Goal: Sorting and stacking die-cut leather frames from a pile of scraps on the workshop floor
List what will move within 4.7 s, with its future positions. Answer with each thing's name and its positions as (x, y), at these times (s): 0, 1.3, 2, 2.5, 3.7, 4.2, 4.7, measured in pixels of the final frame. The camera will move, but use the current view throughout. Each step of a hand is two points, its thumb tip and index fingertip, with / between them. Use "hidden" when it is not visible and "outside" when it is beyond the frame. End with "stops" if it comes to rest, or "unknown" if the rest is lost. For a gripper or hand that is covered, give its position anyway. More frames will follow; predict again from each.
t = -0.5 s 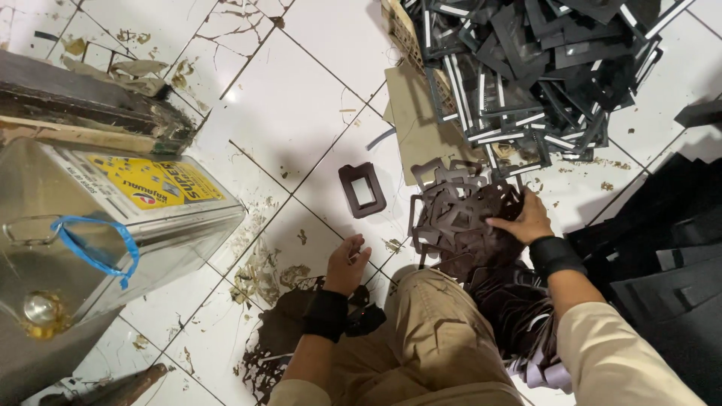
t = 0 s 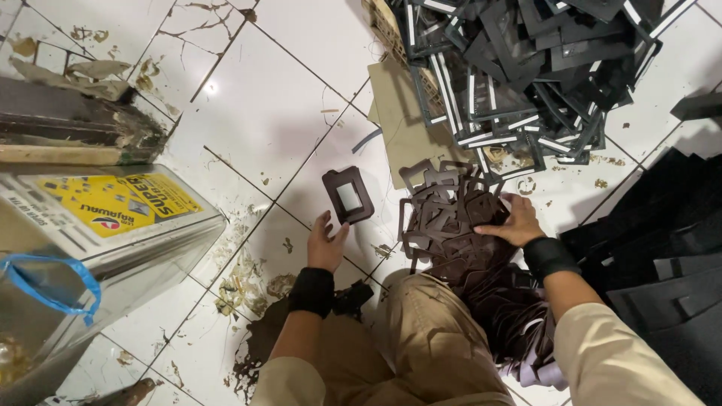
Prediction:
neat stack of brown leather frames: (349, 195) (355, 190) (350, 193) (340, 213) (331, 242) (355, 234) (381, 228)
loose bunch of brown leather frames: (455, 220) (442, 215) (437, 201) (447, 207) (449, 206) (440, 202) (436, 206)
left hand: (347, 221)/(328, 212) (351, 194)/(335, 194) (344, 198)/(332, 196) (332, 219)/(329, 216) (322, 249)/(321, 239) (345, 240)/(346, 225) (375, 228)/(374, 224)
right hand: (476, 229)/(505, 196) (451, 240)/(457, 227) (455, 215)/(465, 206) (457, 264)/(493, 237) (462, 259)/(462, 254) (452, 220)/(486, 177) (447, 221)/(478, 197)

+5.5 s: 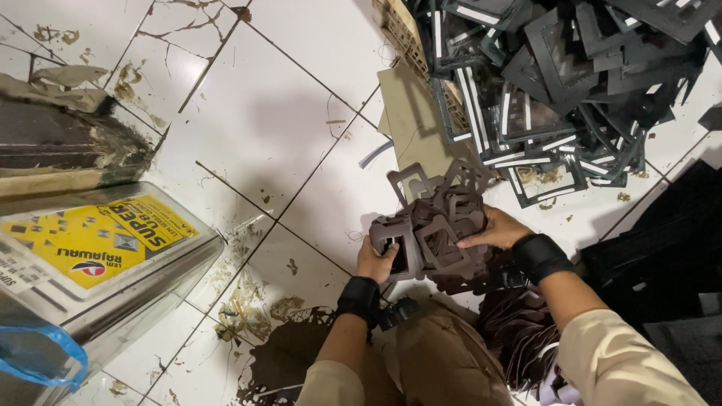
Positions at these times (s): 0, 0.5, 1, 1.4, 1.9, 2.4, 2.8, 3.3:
neat stack of brown leather frames: (394, 246) (392, 244) (341, 257) (308, 284) (277, 315) (228, 292) (149, 239) (142, 284)
loose bunch of brown leather frames: (449, 229) (443, 225) (441, 222) (442, 199) (451, 160) (497, 78) outside outside
left hand: (400, 243)/(383, 241) (395, 242)/(382, 237) (344, 255)/(336, 250) (307, 287)/(303, 278) (277, 322)/(272, 313) (230, 294)/(222, 291) (141, 237)/(132, 216) (129, 267)/(123, 264)
right hand: (455, 247)/(462, 215) (451, 243)/(458, 224) (474, 246)/(467, 223) (475, 233)/(473, 212) (466, 190)/(481, 141) (498, 122)/(516, 66) (511, 10)/outside outside

